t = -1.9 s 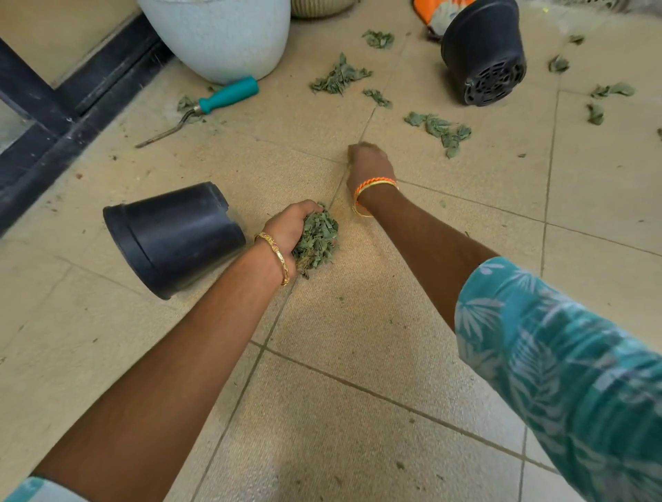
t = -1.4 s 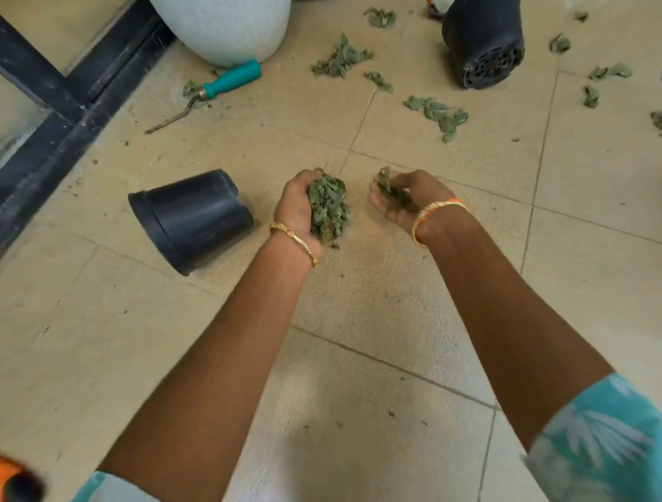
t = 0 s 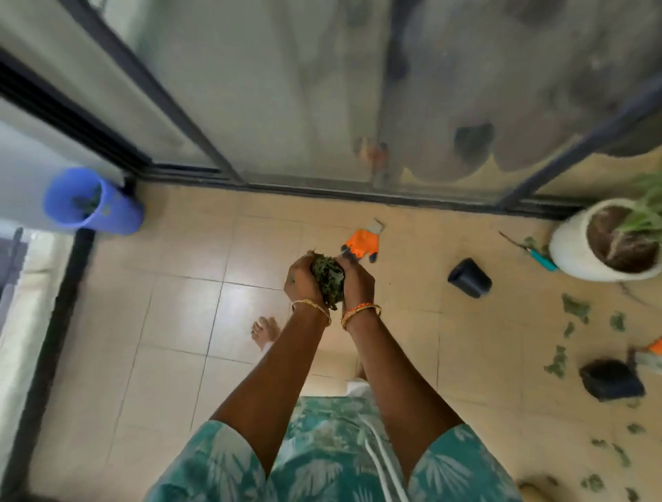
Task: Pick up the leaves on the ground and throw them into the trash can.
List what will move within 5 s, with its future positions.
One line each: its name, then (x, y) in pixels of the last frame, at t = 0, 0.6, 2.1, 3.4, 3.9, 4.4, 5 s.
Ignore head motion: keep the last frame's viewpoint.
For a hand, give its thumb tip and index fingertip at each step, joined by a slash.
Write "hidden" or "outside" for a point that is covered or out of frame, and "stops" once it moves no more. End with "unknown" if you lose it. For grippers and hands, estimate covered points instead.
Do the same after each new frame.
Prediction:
bunch of wilted green leaves: (328, 278) (130, 237) (90, 200) (90, 200) hidden hidden hidden
left hand: (317, 258)/(318, 259) (59, 217)/(71, 220) (46, 191)/(52, 193) (200, 256)/(207, 254) (270, 270)/(273, 271) (286, 274)/(286, 276) (286, 275)/(285, 278)
right hand: (331, 260)/(327, 267) (65, 219)/(60, 226) (71, 179)/(76, 185) (222, 288)/(222, 283) (270, 303)/(286, 296) (285, 300)/(295, 292) (290, 298)/(291, 297)

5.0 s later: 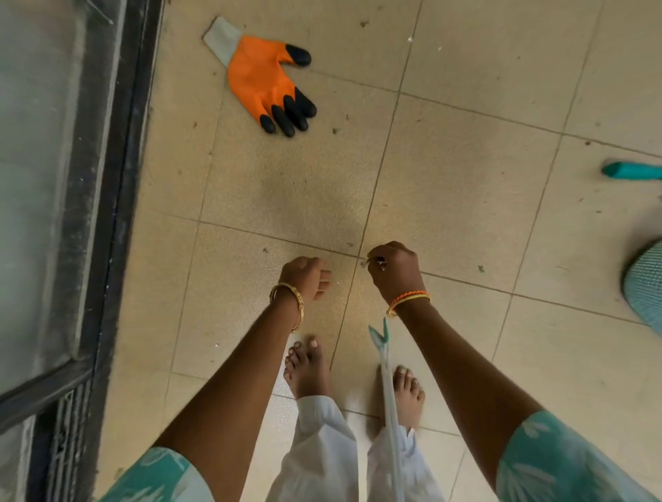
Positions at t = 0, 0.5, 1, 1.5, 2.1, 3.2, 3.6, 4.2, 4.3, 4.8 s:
left hand: (321, 264)/(329, 267) (355, 238)/(390, 264) (282, 274)/(260, 320) unknown
right hand: (375, 261)/(371, 259) (354, 317)/(341, 261) (432, 336)/(423, 316) outside unknown

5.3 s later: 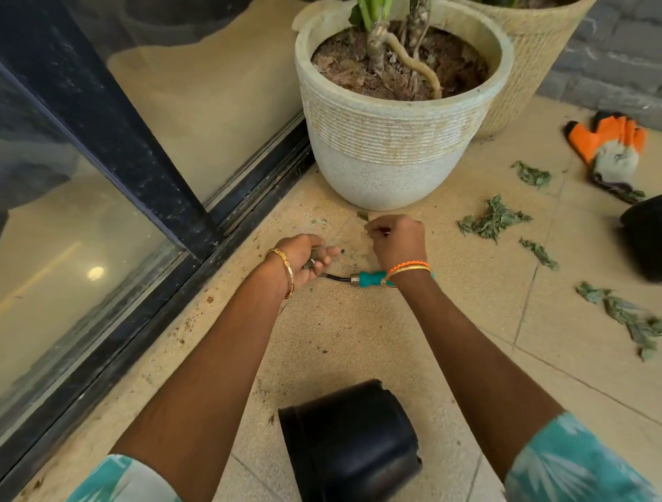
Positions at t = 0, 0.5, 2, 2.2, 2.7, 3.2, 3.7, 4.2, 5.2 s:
bunch of wilted green leaves: (313, 260) (426, 266) (524, 267) (559, 282) (577, 297) (593, 310) outside (571, 296) (468, 219)
left hand: (322, 246)/(328, 245) (425, 256)/(449, 252) (532, 234)/(544, 244) (576, 254)/(599, 273) (595, 277)/(599, 280) (610, 295)/(614, 308) outside (580, 286)/(584, 287) (471, 196)/(477, 201)
right hand: (384, 232)/(370, 226) (444, 264)/(473, 232) (570, 259)/(594, 252) (594, 277)/(597, 273) (635, 339)/(640, 311) outside outside (588, 311)/(590, 282) (544, 191)/(533, 167)

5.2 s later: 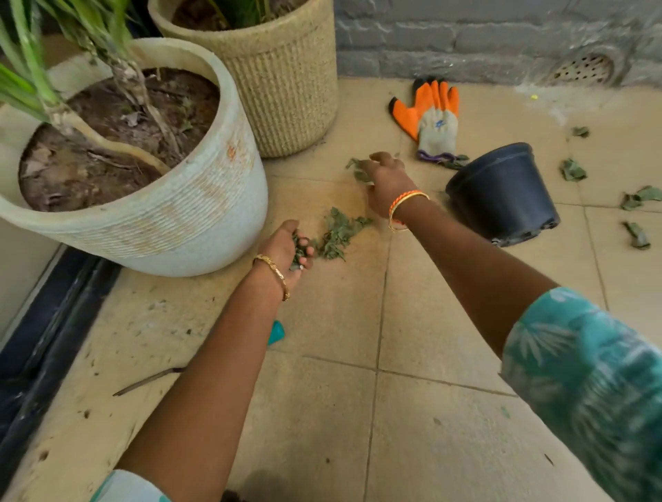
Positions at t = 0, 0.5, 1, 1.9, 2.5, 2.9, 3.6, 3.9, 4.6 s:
bunch of wilted green leaves: (300, 252) (311, 240) (338, 271) (314, 286) (351, 281) (325, 281) (316, 295) (294, 289) (347, 292)
left hand: (299, 224)/(298, 234) (306, 217)/(314, 223) (335, 240)/(355, 255) (314, 269)/(325, 271) (352, 254)/(356, 270) (330, 263)/(331, 261) (335, 259)/(328, 273) (310, 261)/(303, 267) (371, 278)/(381, 274)
right hand: (374, 188)/(360, 164) (376, 179)/(365, 171) (350, 258)/(345, 225) (398, 225)/(387, 215) (362, 273)/(361, 255) (359, 255)/(363, 234) (328, 279)/(334, 255) (334, 261)/(322, 240) (400, 271)/(396, 259)

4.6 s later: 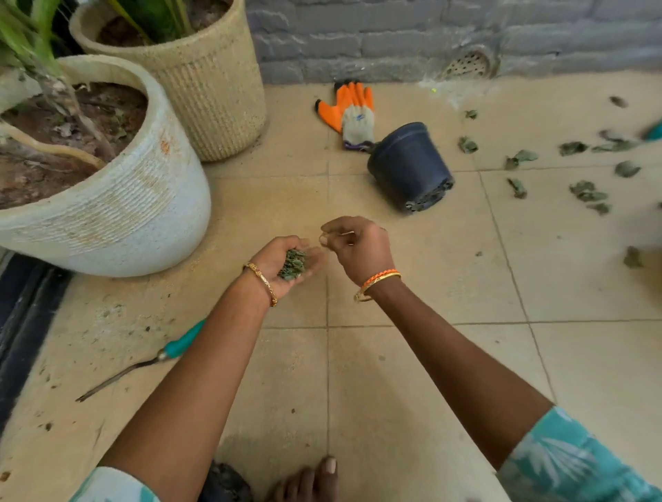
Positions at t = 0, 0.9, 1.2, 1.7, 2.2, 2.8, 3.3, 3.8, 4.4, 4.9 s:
bunch of wilted green leaves: (293, 264) (516, 273) (529, 283) outside (639, 266) outside (626, 238) (636, 253) (638, 218) outside
left hand: (312, 248)/(320, 244) (530, 264)/(539, 271) (550, 275)/(556, 282) outside (660, 259)/outside outside (653, 237)/(657, 237) outside outside outside
right hand: (334, 237)/(330, 227) (615, 282)/(624, 250) (641, 284)/(631, 275) outside outside outside outside outside outside outside

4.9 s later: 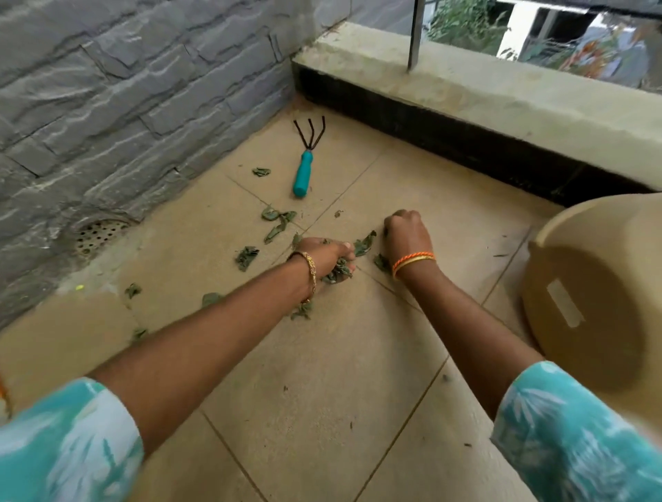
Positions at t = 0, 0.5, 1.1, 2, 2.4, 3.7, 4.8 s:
bunch of wilted green leaves: (338, 270) (361, 304) (348, 316) (337, 323) (334, 336) (252, 364) (238, 353)
left hand: (349, 249)/(350, 252) (365, 272)/(372, 281) (360, 289)/(354, 299) (337, 301)/(345, 305) (332, 303)/(338, 312) (258, 336)/(260, 337) (235, 334)/(240, 336)
right hand: (399, 223)/(391, 220) (375, 270)/(368, 258) (386, 278)/(380, 266) (363, 317)/(341, 292) (347, 316)/(343, 307) (284, 344)/(280, 331) (311, 285)/(305, 274)

